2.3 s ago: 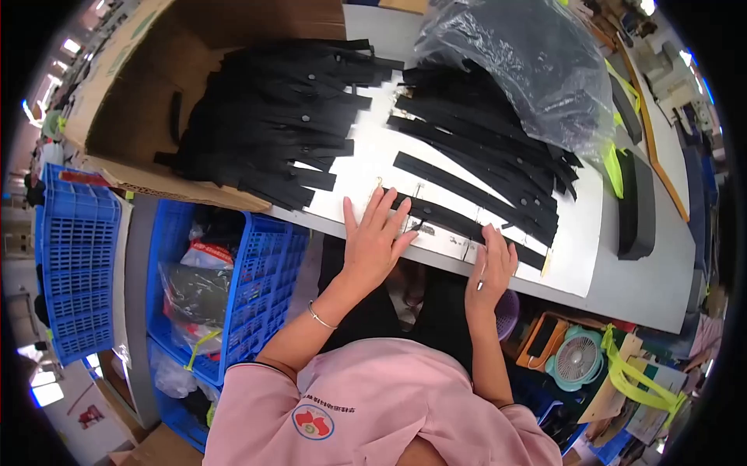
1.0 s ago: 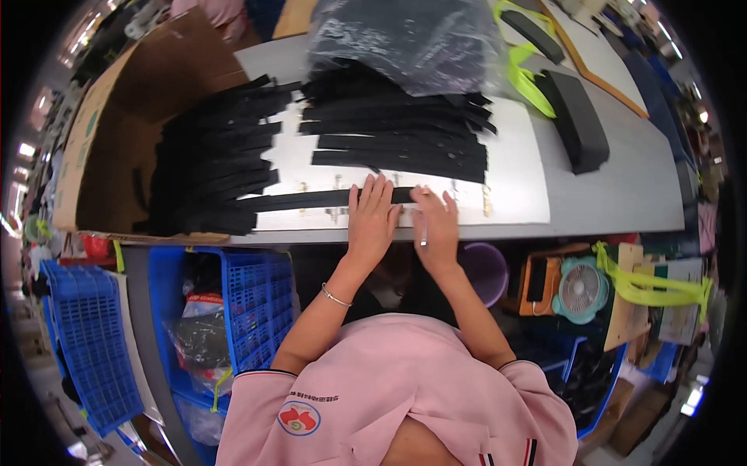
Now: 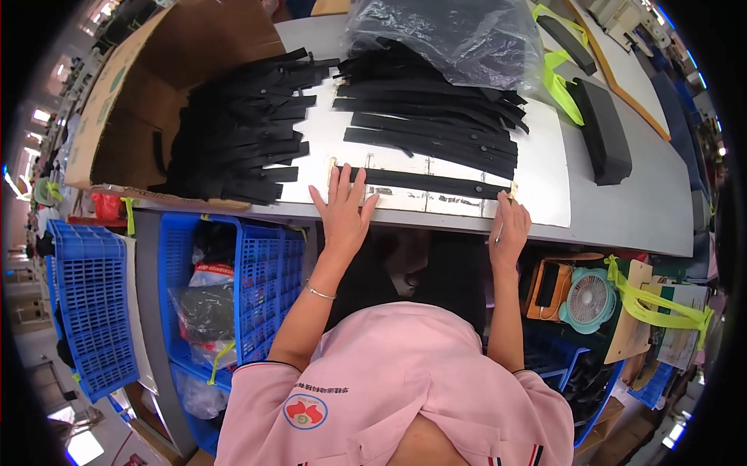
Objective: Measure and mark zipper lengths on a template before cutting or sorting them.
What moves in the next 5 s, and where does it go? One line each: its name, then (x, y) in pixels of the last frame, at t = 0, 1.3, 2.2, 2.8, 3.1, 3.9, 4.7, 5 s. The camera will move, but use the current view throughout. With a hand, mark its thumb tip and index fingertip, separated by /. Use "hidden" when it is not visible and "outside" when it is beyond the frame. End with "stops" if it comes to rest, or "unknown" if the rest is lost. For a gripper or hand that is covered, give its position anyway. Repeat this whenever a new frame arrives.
silver marking pen: (501, 228) (401, 174) (461, 176) (459, 180) (455, 181) (511, 187) (503, 190) (499, 191)
left hand: (373, 199)/(357, 170) (381, 205)/(358, 174) (390, 208)/(369, 174) (425, 217)/(419, 188) (424, 217)/(418, 188) (426, 216)/(423, 188) (471, 200)/(472, 188) (470, 200)/(472, 189)
right hand: (501, 212)/(501, 194) (378, 176)/(378, 176) (440, 174)/(439, 176) (437, 175)/(437, 179) (434, 183)/(434, 189) (493, 181)/(488, 184) (487, 182)/(484, 186) (484, 189)/(482, 193)

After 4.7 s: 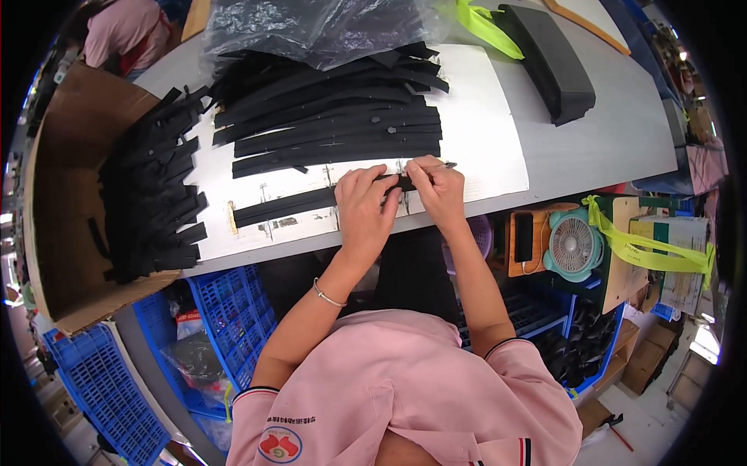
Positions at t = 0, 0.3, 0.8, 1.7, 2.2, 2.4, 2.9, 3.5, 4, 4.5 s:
black zipper: (335, 196) (335, 196) (335, 194) (325, 147) stops
black zipper: hidden hidden hidden hidden hidden (256, 216) (307, 214) (305, 213) (322, 203) (334, 196)
silver marking pen: (434, 169) (429, 171) (427, 171) (453, 170) (439, 171) (442, 172) (409, 239) (401, 238) (406, 238) (451, 224)
left hand: (396, 193)/(393, 179) (396, 193)/(393, 180) (395, 193)/(392, 172) (238, 184)/(234, 155) (224, 184)/(226, 165) (328, 193)/(334, 170) (391, 198)/(395, 161) (373, 200)/(374, 178) (342, 208)/(339, 171) (306, 234)/(280, 204)
right hand: (410, 166)/(409, 170) (410, 174)/(409, 179) (407, 177)/(410, 185) (425, 159)/(418, 148) (417, 153)/(411, 138) (418, 154)/(412, 140) (395, 214)/(396, 194) (386, 218)/(387, 196) (392, 218)/(392, 194) (437, 199)/(438, 181)

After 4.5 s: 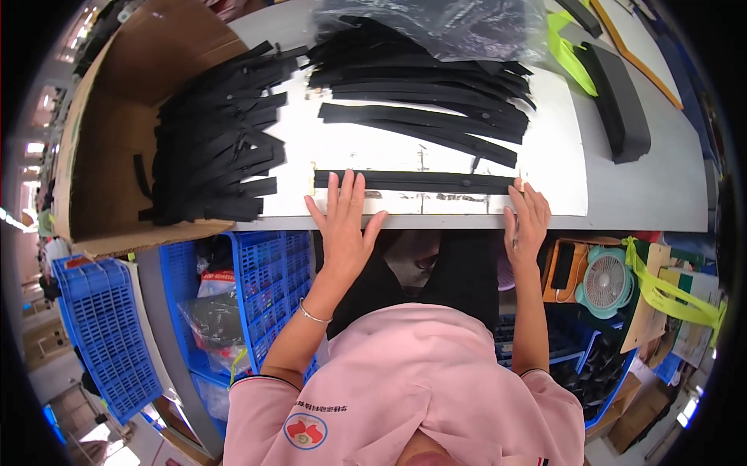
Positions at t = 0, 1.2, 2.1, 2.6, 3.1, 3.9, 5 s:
silver marking pen: (516, 232) (395, 168) (388, 176) (464, 174) (457, 174) (477, 188) (511, 181)
left hand: (379, 213)/(361, 177) (380, 212)/(350, 177) (379, 213)/(350, 179) (374, 214)/(345, 179) (418, 200)/(411, 172) (410, 190)/(410, 182) (472, 192)/(472, 184)
right hand: (507, 207)/(512, 189) (367, 169)/(370, 167) (363, 181)/(365, 184) (438, 166)/(437, 170) (432, 168)/(433, 171) (448, 182)/(445, 191) (490, 174)/(487, 182)

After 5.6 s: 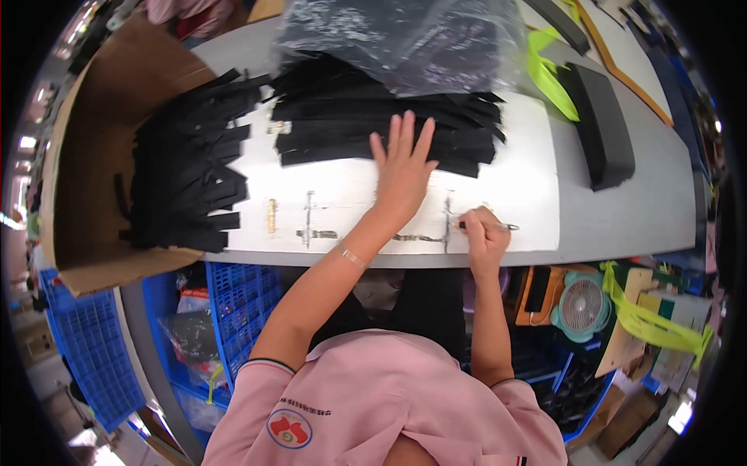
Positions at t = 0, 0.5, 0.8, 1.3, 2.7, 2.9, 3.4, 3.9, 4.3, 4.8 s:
black zipper: hidden hidden hidden hidden (318, 204) (334, 213) (378, 216) stops
silver marking pen: (493, 226) (501, 227) (503, 214) (503, 217) (480, 237) (437, 262) (479, 259) (448, 254) (355, 202) (352, 208)
left hand: (432, 164)/(430, 122) (389, 241)/(378, 204) outside (221, 146)/(203, 129) (342, 219)/(346, 204) (373, 234)/(375, 213) (341, 245)/(328, 215) (324, 242)/(305, 215) stops
right hand: (467, 215)/(460, 223) (480, 206)/(471, 194) (482, 197)/(474, 184) (480, 196)/(474, 184) (462, 210)/(461, 193) (429, 236)/(436, 214) (471, 238)/(479, 214) (409, 226)/(405, 213) (327, 205)/(328, 201) (326, 211)/(328, 209)

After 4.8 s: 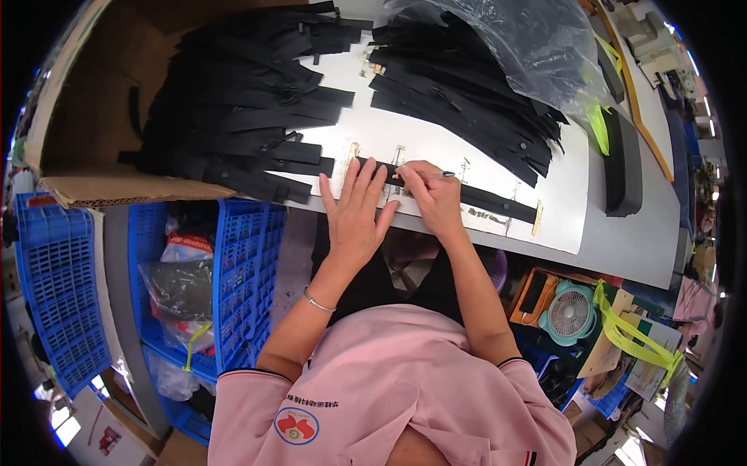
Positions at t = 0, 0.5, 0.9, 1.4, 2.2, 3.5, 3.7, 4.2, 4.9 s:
black zipper: (451, 190) (449, 190) (447, 190) (448, 191) (448, 193) (444, 190) (442, 194) (461, 145) (463, 144)
silver marking pen: (432, 175) (444, 183) (494, 191) (485, 191) (494, 199) (521, 204) (538, 218) (540, 215) (534, 206)
left hand: (392, 204)/(383, 170) (388, 204)/(380, 172) (387, 203)/(378, 170) (443, 202)/(448, 188) (438, 197)/(441, 190) (493, 211)/(499, 200) (491, 220)/(502, 198) (475, 165)/(483, 145) (321, 117)/(328, 112)
right hand: (405, 170)/(403, 170) (417, 180)/(412, 185) (472, 180)/(465, 186) (466, 179)/(464, 183) (473, 194)/(469, 200) (507, 201)/(502, 208) (522, 208)/(514, 213) (524, 198)/(516, 198) (521, 189)/(514, 185)

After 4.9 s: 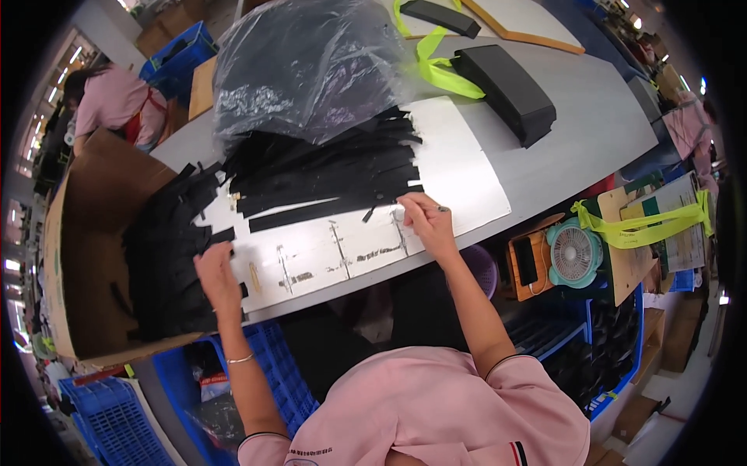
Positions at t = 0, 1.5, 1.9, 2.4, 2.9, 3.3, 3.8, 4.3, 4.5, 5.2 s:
black zipper: hidden (264, 269) (320, 256) (342, 246) (337, 248) (336, 250) (331, 251) (337, 250) stops
silver marking pen: (428, 206) (438, 209) (413, 272) (449, 249) (393, 248) (315, 243) (317, 244) (318, 250) (367, 228) (369, 227)
left hand: (226, 255)/(230, 248) (306, 242)/(306, 233) (370, 245)/(369, 230) (299, 286)/(276, 267) stops
right hand: (403, 202)/(398, 203) (410, 201)/(404, 193) (403, 252)/(399, 231) (435, 231)/(428, 218) (356, 242)/(348, 236) (294, 252)/(296, 251) (294, 257)/(298, 257) (298, 265)/(301, 268) (339, 234)/(338, 240) (346, 232)/(348, 235)

